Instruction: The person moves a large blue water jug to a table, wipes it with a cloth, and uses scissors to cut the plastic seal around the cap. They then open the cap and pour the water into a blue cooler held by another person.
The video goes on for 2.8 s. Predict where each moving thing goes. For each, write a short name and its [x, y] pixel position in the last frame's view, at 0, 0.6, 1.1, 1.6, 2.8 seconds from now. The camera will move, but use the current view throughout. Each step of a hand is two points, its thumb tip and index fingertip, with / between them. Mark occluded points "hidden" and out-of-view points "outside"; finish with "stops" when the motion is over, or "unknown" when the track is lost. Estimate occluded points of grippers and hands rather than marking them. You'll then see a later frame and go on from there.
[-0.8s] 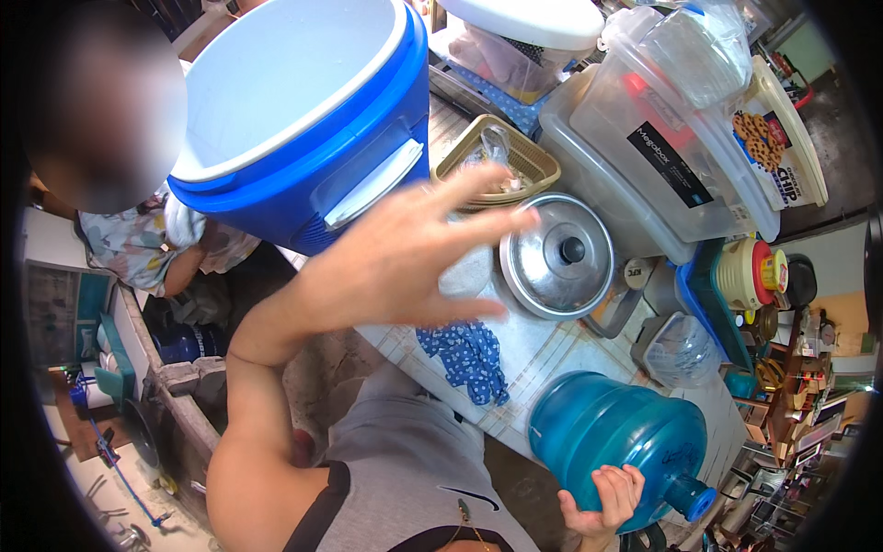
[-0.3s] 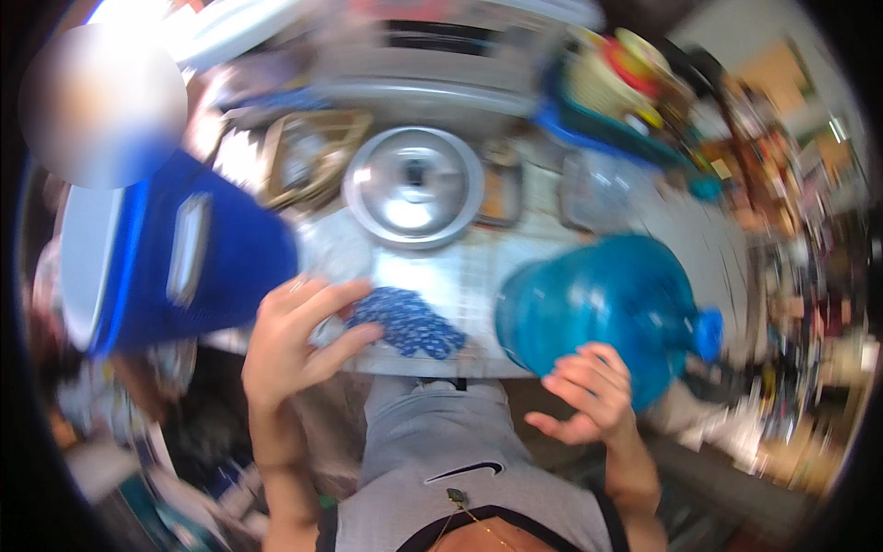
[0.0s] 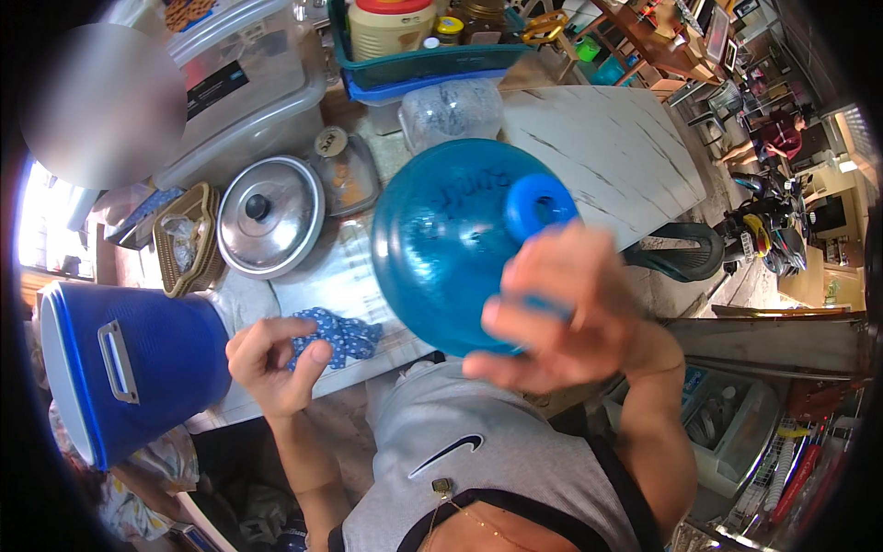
blue plastic jug cap: [541, 207] hidden hidden [500, 212] [586, 206]
left hand: [325, 345]/[301, 329] [401, 256]/[393, 255] [402, 256]/[395, 259] [446, 249]/[429, 249] [560, 252]/[501, 143]
right hand: [474, 358]/[491, 316] [456, 266]/[448, 217] [467, 252]/[457, 213] [486, 214]/[501, 190] [575, 191]/[579, 203]

